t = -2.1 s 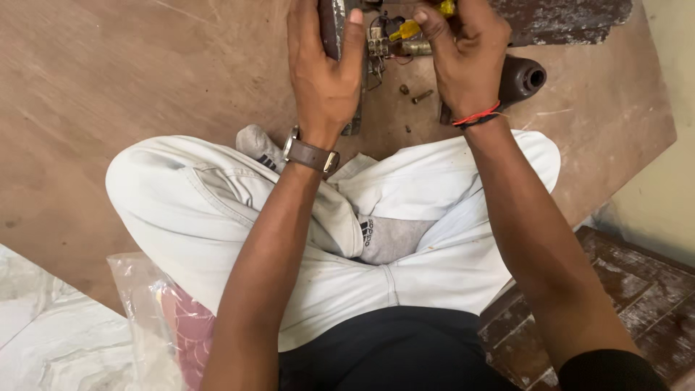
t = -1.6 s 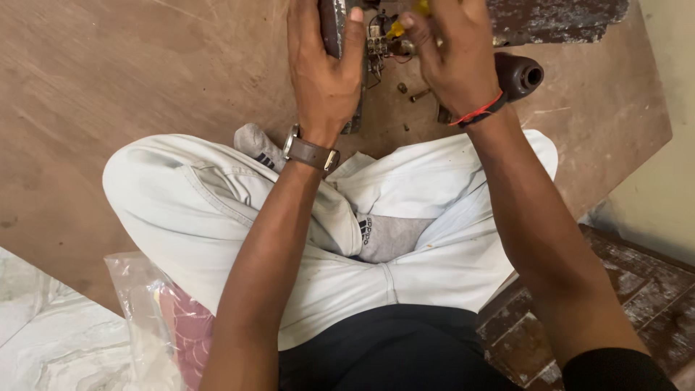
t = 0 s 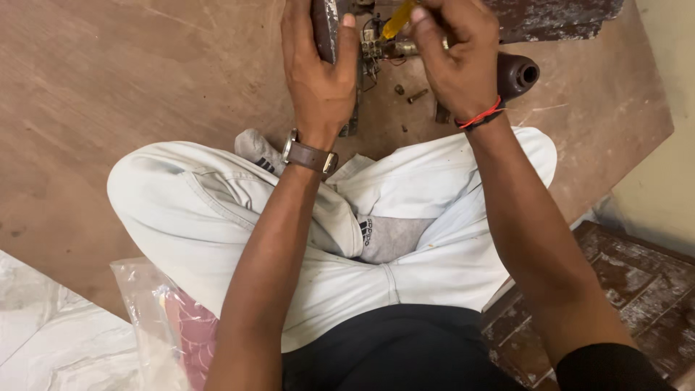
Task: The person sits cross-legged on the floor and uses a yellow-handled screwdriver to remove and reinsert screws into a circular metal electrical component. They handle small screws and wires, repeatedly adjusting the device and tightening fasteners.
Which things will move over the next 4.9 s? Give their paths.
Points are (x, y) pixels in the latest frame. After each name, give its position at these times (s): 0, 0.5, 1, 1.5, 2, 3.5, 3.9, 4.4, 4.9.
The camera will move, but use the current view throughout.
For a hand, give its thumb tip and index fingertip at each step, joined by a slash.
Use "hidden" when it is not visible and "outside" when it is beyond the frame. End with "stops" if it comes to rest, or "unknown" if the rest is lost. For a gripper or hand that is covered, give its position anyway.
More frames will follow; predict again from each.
round metal fan motor with shaft and wiring: (340, 39) (340, 39) (341, 38) (339, 39) (341, 39) (354, 44) stops
left hand: (347, 23)/outside (348, 23)/outside (349, 23)/outside (349, 22)/outside (350, 22)/outside (369, 47)/outside (366, 43)/(347, 6) (367, 38)/(348, 18) (370, 39)/(349, 23)
right hand: (413, 14)/(413, 14) (423, 14)/(434, 6) (413, 21)/(423, 1) (406, 36)/(406, 7) (413, 27)/outside (404, 77)/(397, 66) (403, 69)/(391, 60) (404, 67)/(390, 55) (387, 84)/(390, 57)

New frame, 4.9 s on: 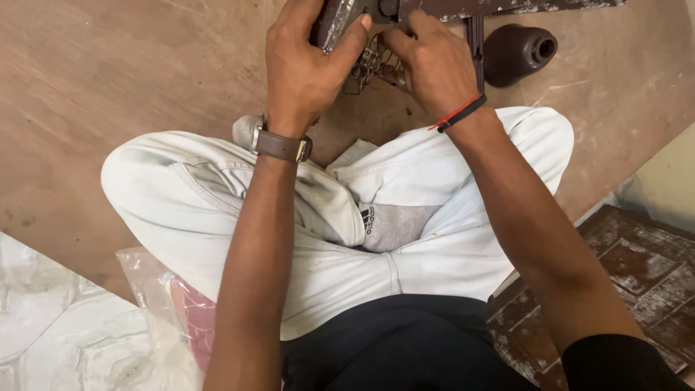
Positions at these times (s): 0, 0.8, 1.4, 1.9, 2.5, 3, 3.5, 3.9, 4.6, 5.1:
yellow-handled screwdriver: hidden hidden (459, 91) (466, 79) (436, 32) (424, 36) (407, 45) (400, 40) (401, 38) (394, 44)
left hand: (362, 19)/(339, 1) (369, 23)/outside (368, 20)/outside (365, 18)/outside (369, 14)/outside stops
right hand: (386, 67)/(388, 38) (393, 48)/(393, 38) (480, 65)/(487, 50) (510, 27)/(465, 34) (455, 34)/outside (435, 41)/(449, 6) (420, 50)/(423, 7) (415, 43)/(409, 9) (420, 44)/(407, 9) (412, 42)/(406, 11)

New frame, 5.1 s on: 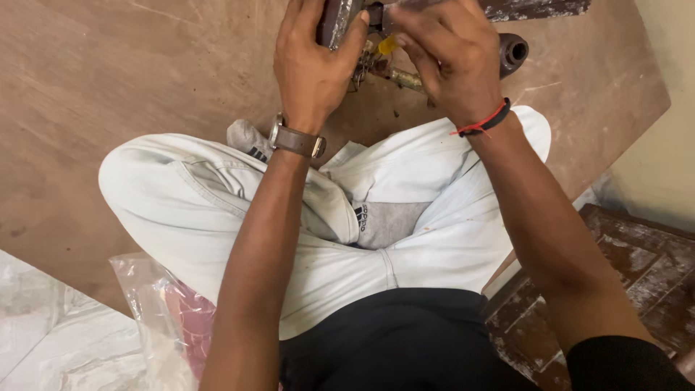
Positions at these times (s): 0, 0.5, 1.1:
right hand: (404, 43)/(398, 13) (407, 39)/outside (408, 41)/(393, 22)

